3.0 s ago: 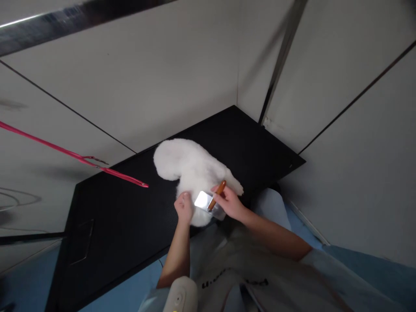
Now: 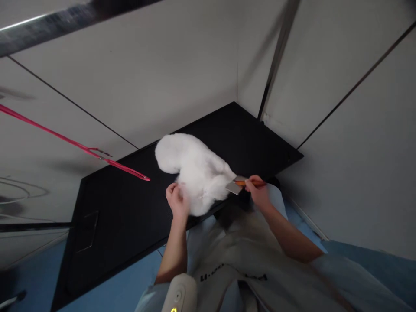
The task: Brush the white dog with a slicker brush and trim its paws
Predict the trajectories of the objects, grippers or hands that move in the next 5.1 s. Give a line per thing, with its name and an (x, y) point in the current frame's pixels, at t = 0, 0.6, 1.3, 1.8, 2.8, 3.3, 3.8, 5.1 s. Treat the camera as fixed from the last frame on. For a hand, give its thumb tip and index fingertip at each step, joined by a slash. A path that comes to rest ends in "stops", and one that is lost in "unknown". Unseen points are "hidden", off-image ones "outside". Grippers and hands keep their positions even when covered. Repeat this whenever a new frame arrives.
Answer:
slicker brush with wooden handle: (238, 184) (213, 225) (215, 231) (208, 208) (235, 211) (219, 170) (204, 177) (199, 176)
white fluffy dog: hidden (196, 168) (197, 168) (196, 166) (194, 166) (189, 166) hidden (190, 159)
right hand: (245, 180)/(246, 182) (217, 235)/(209, 236) (217, 242)/(211, 247) (217, 229)/(212, 234) (236, 232)/(234, 224) (220, 171)/(221, 171) (208, 159)/(210, 161) (207, 171)/(209, 173)

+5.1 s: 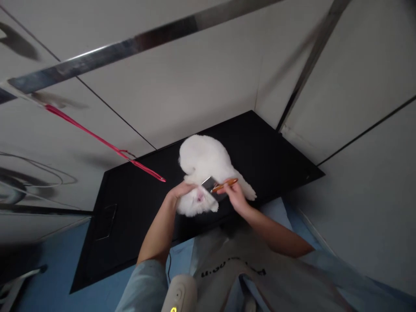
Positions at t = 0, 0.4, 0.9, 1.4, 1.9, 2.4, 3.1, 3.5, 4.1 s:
slicker brush with wooden handle: (216, 188) (235, 183) (221, 195) (219, 194) (229, 178) (223, 196) (217, 247) (213, 232) (225, 221)
left hand: (201, 188)/(200, 184) (208, 188)/(208, 185) (209, 194)/(209, 191) (207, 195)/(207, 193) (205, 193)/(205, 193) (192, 189)/(203, 194) (201, 190)/(199, 192) (200, 189)/(199, 191) (211, 203)/(211, 202)
right hand: (225, 185)/(225, 186) (236, 186)/(235, 186) (232, 188)/(232, 188) (227, 186)/(227, 185) (228, 185)/(227, 185) (224, 207)/(222, 210) (217, 256)/(211, 259) (217, 244)/(212, 246) (228, 234)/(223, 234)

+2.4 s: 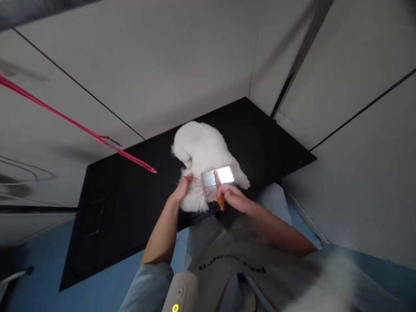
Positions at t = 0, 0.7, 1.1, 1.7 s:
slicker brush with wooden handle: (218, 182) (213, 233) (209, 218) (221, 207)
left hand: (185, 176)/(197, 182) (195, 178)/(193, 180) (194, 177)/(194, 179) (206, 190)/(206, 189)
right hand: (221, 192)/(218, 196) (214, 240)/(208, 244) (214, 229)/(209, 231) (224, 219)/(219, 219)

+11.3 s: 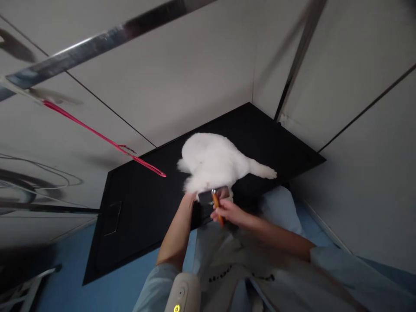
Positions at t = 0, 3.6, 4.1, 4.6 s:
slicker brush with wooden handle: (215, 200) (223, 194) (253, 171) (241, 185)
right hand: (214, 218)/(215, 216) (238, 192)/(234, 192) (256, 176)/(253, 174) (248, 187)/(244, 184)

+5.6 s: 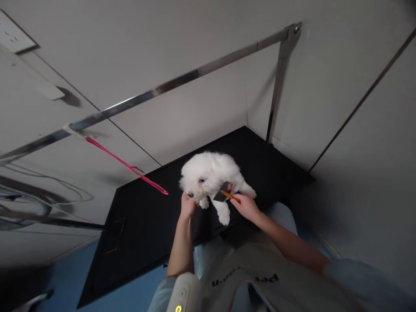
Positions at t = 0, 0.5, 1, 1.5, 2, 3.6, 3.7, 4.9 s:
slicker brush with wooden handle: (225, 193) (221, 178) (217, 161) (223, 179) (220, 162) (222, 187) (221, 183) (228, 172)
white fluffy dog: (212, 179) (214, 168) (209, 164) (214, 162) (210, 165) (225, 164) (224, 163) (224, 161)
left hand: (199, 194)/(195, 192) (195, 172)/(194, 172) (201, 145)/(198, 153) (206, 142)/(206, 149) (208, 139)/(205, 146) (225, 137)/(219, 145) (226, 137)/(219, 144) (232, 134)/(231, 138)

